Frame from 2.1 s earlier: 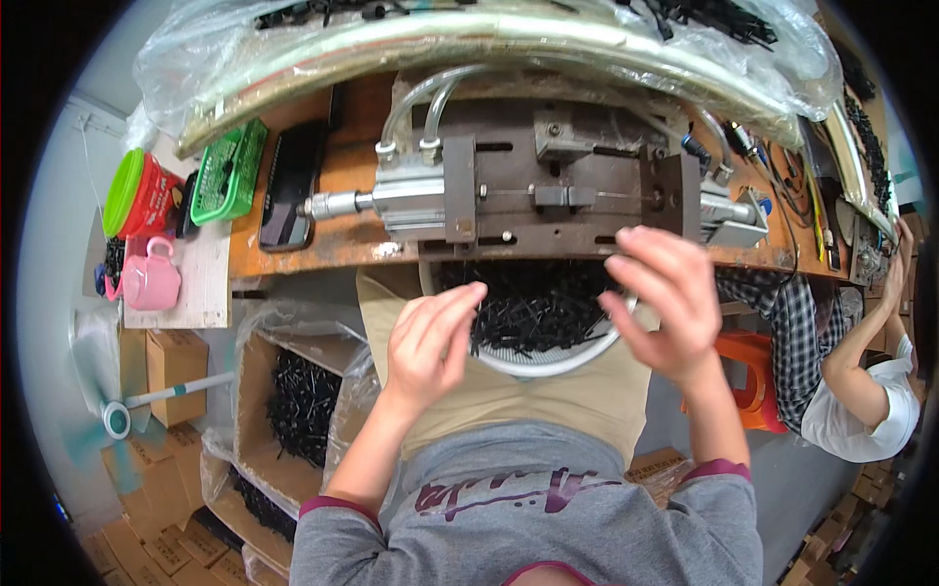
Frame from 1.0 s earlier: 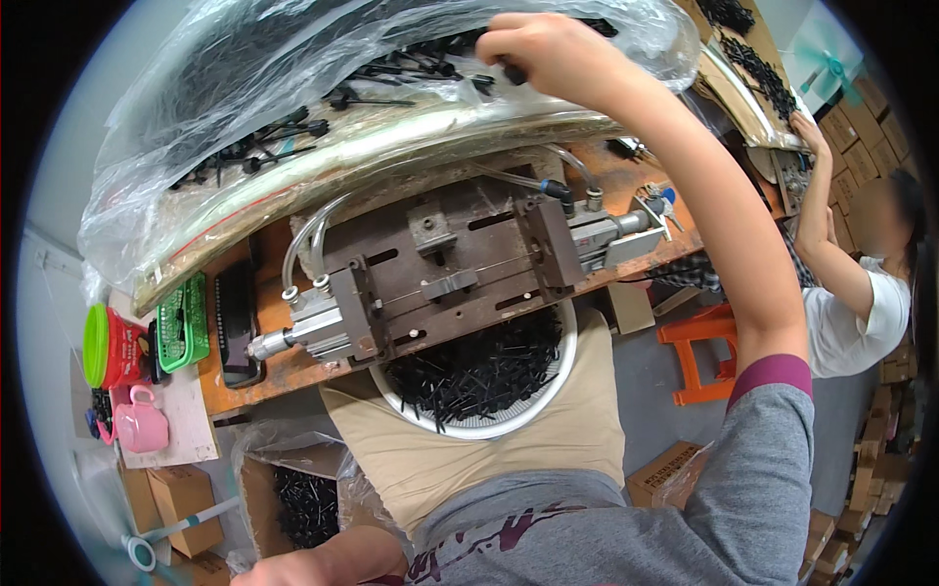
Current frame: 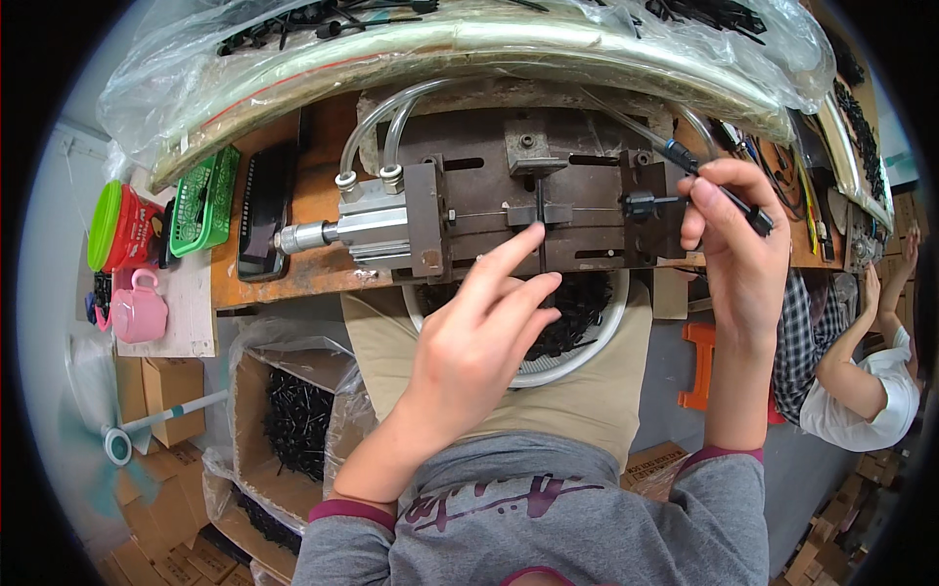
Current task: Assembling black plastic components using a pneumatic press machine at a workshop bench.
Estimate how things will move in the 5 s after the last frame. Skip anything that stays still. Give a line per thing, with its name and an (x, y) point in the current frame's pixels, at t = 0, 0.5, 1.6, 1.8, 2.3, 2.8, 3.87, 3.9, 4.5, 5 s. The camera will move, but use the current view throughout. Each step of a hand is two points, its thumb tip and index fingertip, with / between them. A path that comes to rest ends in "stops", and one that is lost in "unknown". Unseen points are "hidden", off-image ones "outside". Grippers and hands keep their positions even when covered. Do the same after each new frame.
black plastic stem with cap: (654, 202) (635, 277) (555, 246) (542, 241) hidden hidden hidden hidden hidden hidden
black plastic stem with cap: (729, 198) (698, 243) (691, 252) (601, 231) (540, 207) (536, 206) hidden hidden hidden hidden
black plastic stem with cap: hidden hidden hidden hidden hidden hidden outside outside (657, 251) (556, 249)
left hand: (551, 317)/(549, 284) (538, 302)/(543, 267) (540, 236)/(531, 196) (343, 23)/outside outside (367, 5)/outside outside outside (528, 231)/(577, 171) (452, 258)/(450, 234)
right hand: (702, 186)/(697, 162) (676, 244)/(675, 222) (642, 316)/(670, 266) (583, 316)/(602, 287) (541, 295)/(552, 275) (538, 292)/(547, 276) (541, 350)/(555, 297) (543, 351)/(557, 299) (655, 319)/(644, 221) (537, 303)/(544, 274)

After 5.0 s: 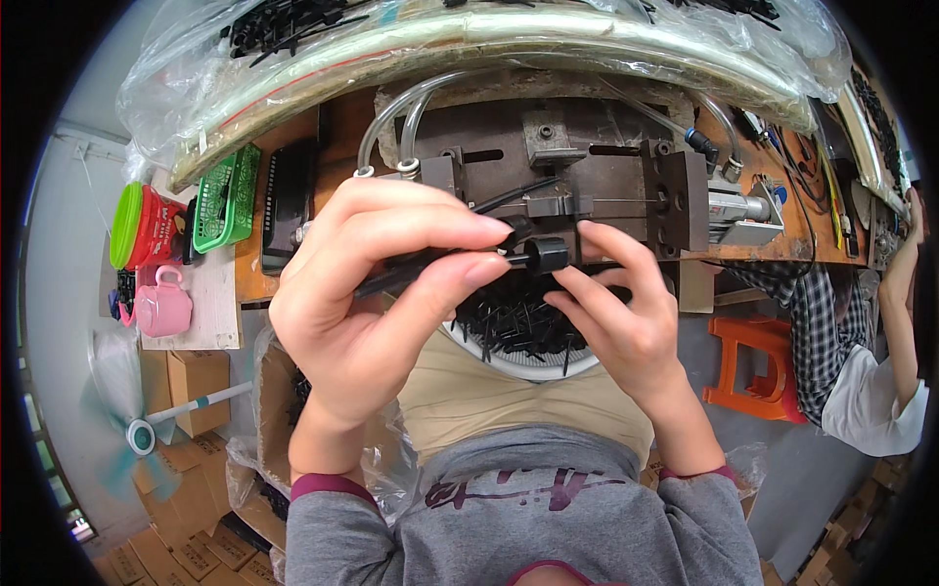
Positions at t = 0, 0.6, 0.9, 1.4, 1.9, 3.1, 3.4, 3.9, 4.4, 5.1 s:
black plastic stem with cap: (577, 242) (560, 207) (557, 233) hidden hidden hidden hidden hidden hidden hidden
black plastic stem with cap: (522, 259) (510, 281) (573, 334) (555, 198) (546, 248) hidden hidden hidden hidden hidden
black plastic stem with cap: (506, 198) (494, 230) (544, 269) (487, 175) (484, 277) hidden hidden hidden hidden hidden
black plastic stem with cap: hidden hidden hidden hidden hidden hidden hidden (598, 344) (564, 204) (558, 196)
left hand: (467, 252)/(464, 228) (467, 290)/(450, 267) (529, 324)/(518, 308) (479, 302)/(465, 214) (494, 334)/(477, 282) (553, 277)/(558, 257) (559, 277)/(565, 254) (570, 413)/(583, 377) (564, 304)/(569, 277) (566, 296)/(568, 268)
right hand: (559, 296)/(565, 267) (553, 302)/(555, 255) (613, 395)/(599, 333) (574, 277)/(569, 259) (574, 325)/(576, 316) (539, 355)/(543, 358) (532, 359)/(530, 353) (597, 344)/(598, 341) (606, 329)/(605, 311) outside

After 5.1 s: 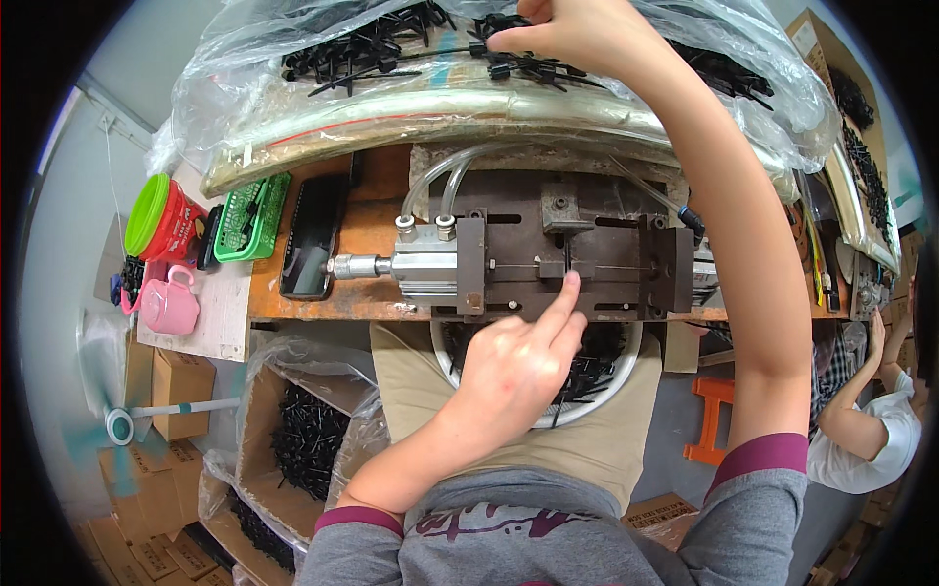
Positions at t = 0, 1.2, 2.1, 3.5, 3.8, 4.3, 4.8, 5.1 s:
black plastic stem with cap: hidden hidden (571, 258) (571, 295) hidden hidden hidden hidden
black plastic stem with cap: hidden hidden (676, 275) (611, 311) (572, 266) stops
black plastic stem with cap: hidden hidden hidden hidden hidden hidden (525, 160) (537, 231)
left hand: (566, 349)/(571, 324) (562, 329)/(567, 276) (561, 341)/(570, 314) (554, 213)/(570, 187) (517, 75)/(519, 61) (517, 36)/(516, 23) (532, 233)/(542, 171) (535, 318)/(552, 266)
right hand: (501, 48)/(541, 26) (615, 5)/outside (669, 300)/(681, 270) (597, 368)/(612, 344) (569, 344)/(578, 329) (565, 336)/(577, 322) (572, 341)/(577, 325) (576, 307)/(591, 265)

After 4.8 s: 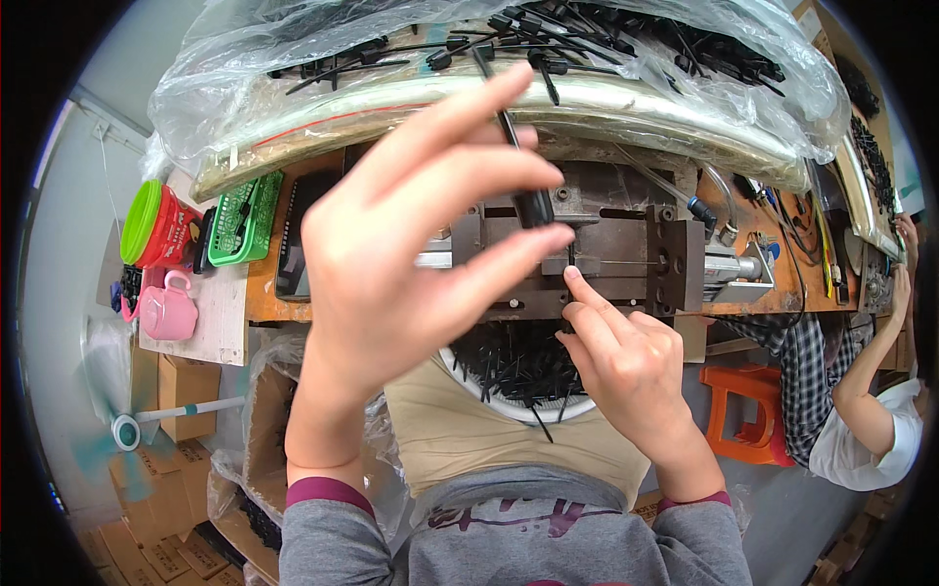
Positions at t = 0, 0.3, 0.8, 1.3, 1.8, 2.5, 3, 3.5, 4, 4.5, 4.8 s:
black plastic stem with cap: (515, 149) (532, 225) (575, 254) (573, 247) hidden hidden hidden hidden hidden hidden hidden
black plastic stem with cap: hidden hidden hidden hidden (601, 359) (570, 252) (568, 292) hidden hidden hidden hidden
black plastic stem with cap: hidden hidden hidden hidden hidden (656, 355) (624, 370) (570, 262) (571, 279) hidden hidden
black plastic stem with cap: hidden hidden hidden hidden hidden hidden hidden hidden (631, 370) (570, 263) (572, 253)
black plastic stem with cap: hidden hidden hidden hidden hidden (680, 383) (646, 399) (686, 383) (643, 394) (673, 377) (648, 376)
black plastic stem with cap: hidden hidden hidden hidden hidden (666, 303) (638, 302) (673, 288) (668, 302) (680, 288) (671, 297)
left hand: (526, 228)/(533, 162) (533, 318)/(549, 263) (572, 343)/(575, 317) (567, 337)/(571, 316) (588, 389)/(592, 323) (568, 343)/(572, 315) (605, 399)/(617, 360) (560, 352)/(576, 319) (597, 391)/(608, 339) (571, 354)/(576, 325) (573, 346)/(575, 314)
right hand: (574, 338)/(579, 322) (577, 304)/(592, 260) (523, 56)/(549, 31) (581, 10)/(595, 2) (602, 334)/(598, 286) (642, 326)/(670, 321) (619, 371)/(626, 325) (649, 328)/(672, 312) (634, 356)/(642, 327) (647, 334)/(668, 318) (638, 335)/(658, 331)

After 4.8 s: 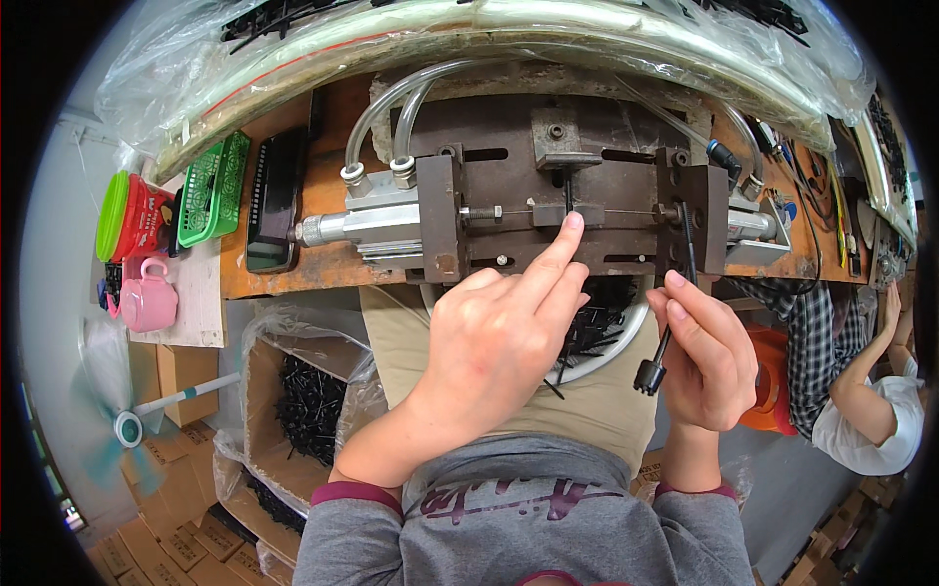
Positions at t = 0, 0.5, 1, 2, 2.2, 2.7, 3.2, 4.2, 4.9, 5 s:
black plastic stem with cap: (660, 349) (562, 227) (567, 195) hidden hidden hidden hidden hidden hidden hidden
black plastic stem with cap: (690, 256) (723, 275) (714, 288) (571, 219) (566, 247) hidden hidden hidden hidden hidden
black plastic stem with cap: hidden hidden hidden (484, 90) (548, 207) (569, 200) hidden hidden hidden hidden
black plastic stem with cap: hidden hidden hidden hidden hidden (641, 55) (564, 215) hidden hidden hidden
black plastic stem with cap: hidden hidden hidden hidden hidden hidden hidden (578, 18) (567, 205) (571, 206)
black plastic stem with cap: hidden hidden hidden hidden hidden hidden hidden hidden (716, 211) (711, 235)
black plastic stem with cap: hidden hidden hidden hidden hidden hidden hidden hidden (779, 178) (771, 198)
left hand: (573, 309)/(575, 273) (568, 336)/(576, 296) (567, 308)/(573, 271) (489, 187)/(491, 114) (532, 324)/(546, 285) (566, 304)/(570, 274) outside (533, 12)/outside (576, 306)/(569, 280) (576, 307)/(570, 281)
right hand: (648, 299)/(675, 297) (653, 294)/(704, 246) (659, 312)/(690, 284) (589, 270)/(601, 241) (588, 30)/(613, 17) (614, 67)/(620, 27) (568, 311)/(584, 296) outside (720, 144)/(706, 159) (720, 176)/(705, 196)

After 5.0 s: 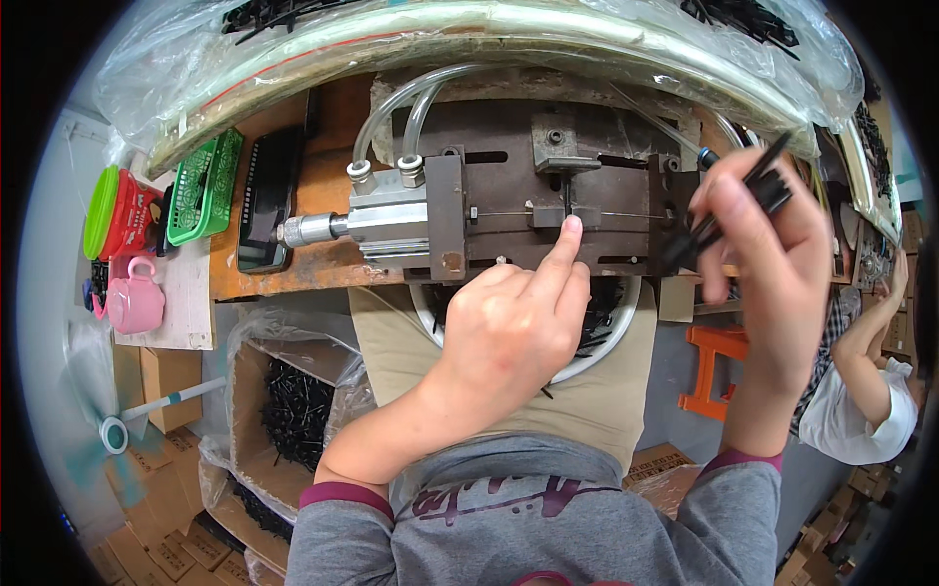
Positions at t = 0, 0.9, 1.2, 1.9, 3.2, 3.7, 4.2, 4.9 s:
black plastic stem with cap: (707, 230) (565, 191) hidden hidden hidden hidden hidden hidden
black plastic stem with cap: (763, 196) (730, 255) (655, 247) (567, 196) hidden hidden hidden hidden
black plastic stem with cap: hidden hidden hidden hidden (540, 202) (585, 242) (564, 229) (566, 192)
left hand: (572, 301)/(567, 275) (554, 293)/(563, 265) (562, 222)/(573, 167) outside (532, 320)/(553, 279) (566, 344)/(586, 306) (555, 337)/(568, 302) (566, 297)/(572, 270)
right hand: (716, 175)/(701, 194) (785, 279)/(717, 220) (639, 325)/(660, 284) (572, 292)/(578, 271) (577, 291)/(569, 263) outside unknown

